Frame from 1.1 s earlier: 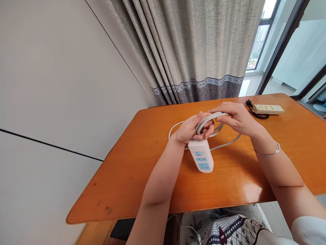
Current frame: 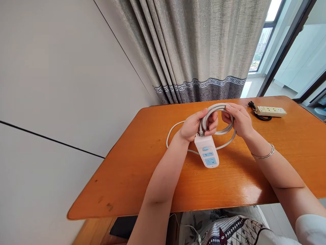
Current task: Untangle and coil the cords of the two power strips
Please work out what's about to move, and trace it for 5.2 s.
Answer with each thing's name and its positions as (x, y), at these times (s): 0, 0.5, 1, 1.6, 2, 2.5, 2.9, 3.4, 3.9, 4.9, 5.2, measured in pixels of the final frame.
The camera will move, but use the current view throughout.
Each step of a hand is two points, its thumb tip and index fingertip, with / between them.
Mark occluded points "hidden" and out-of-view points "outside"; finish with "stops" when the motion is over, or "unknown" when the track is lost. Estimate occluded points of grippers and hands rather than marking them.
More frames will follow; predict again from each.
white and blue power strip with grey-white cord: (208, 140) (212, 141) (204, 127) (189, 117) (196, 122) (201, 124) (201, 127) (200, 131) (207, 146) (185, 113) (186, 115)
left hand: (211, 102)/(212, 120) (214, 101)/(212, 121) (176, 85)/(188, 106) (147, 82)/(172, 97) (167, 86)/(181, 102) (196, 103)/(206, 97) (205, 108)/(207, 96) (212, 108)/(208, 115) (219, 117)/(213, 126) (144, 88)/(179, 94) (157, 92)/(184, 90)
right hand: (224, 104)/(229, 117) (225, 104)/(231, 117) (213, 109)/(212, 113) (218, 109)/(214, 104) (212, 119)/(207, 118) (208, 131)/(203, 129) (208, 135)/(200, 121) (219, 116)/(214, 114) (225, 110)/(215, 110) (217, 111)/(210, 103) (212, 119)/(204, 115)

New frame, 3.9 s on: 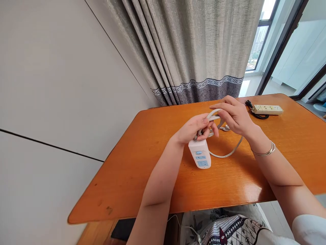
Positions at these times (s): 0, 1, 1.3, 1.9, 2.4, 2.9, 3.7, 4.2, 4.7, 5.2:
white and blue power strip with grey-white cord: (202, 146) (180, 115) (181, 116) (195, 116) (210, 140) (212, 138) (209, 135) (208, 132) (180, 114) (198, 114)
left hand: (211, 118)/(208, 127) (136, 92)/(173, 96) (149, 95)/(177, 92) (203, 109)/(202, 109) (207, 114)/(215, 127) (202, 104)/(205, 120) (202, 96)/(211, 117) (188, 90)/(200, 111) (133, 88)/(157, 102) (184, 97)/(191, 110)
right hand: (218, 110)/(209, 111) (213, 112)/(206, 103) (208, 119)/(200, 115) (206, 141)/(191, 121) (218, 107)/(213, 106) (222, 101)/(222, 114) (212, 107)/(214, 113) (211, 107)/(211, 109) (213, 117)/(206, 108) (196, 137)/(196, 132)

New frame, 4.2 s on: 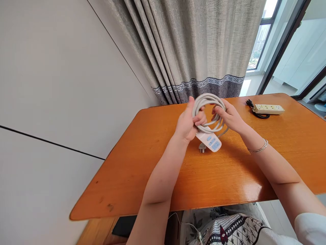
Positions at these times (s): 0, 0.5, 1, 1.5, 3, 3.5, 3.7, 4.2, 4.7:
white and blue power strip with grey-white cord: (209, 131) (181, 113) (198, 113) (204, 113) (207, 122) (209, 124) stops
left hand: (189, 89)/(201, 109) (134, 86)/(158, 100) (185, 95)/(192, 108) (199, 100)/(197, 108) (180, 94)/(203, 106) (208, 99)/(209, 106) (204, 98)/(206, 103) (208, 101)/(209, 104) (211, 105)/(206, 108)
right hand: (212, 106)/(212, 108) (214, 116)/(207, 107) (197, 135)/(197, 131) (201, 123)/(199, 119) (214, 98)/(212, 110) (212, 100)/(219, 113) (221, 92)/(217, 108) (228, 86)/(221, 107) (224, 87)/(220, 109)

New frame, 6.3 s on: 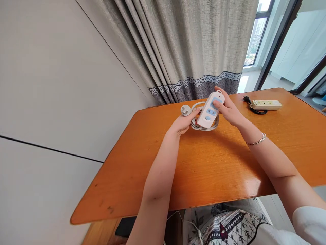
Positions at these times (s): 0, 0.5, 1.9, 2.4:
white and blue power strip with grey-white cord: (208, 114) (209, 119) (288, 131) (291, 133)
left hand: (203, 107)/(204, 109) (205, 112)/(209, 114) (202, 119)/(202, 120) (202, 120)/(202, 119)
right hand: (212, 101)/(211, 87) (206, 112)/(209, 106) (297, 127)/(310, 127) (244, 128)/(248, 116)

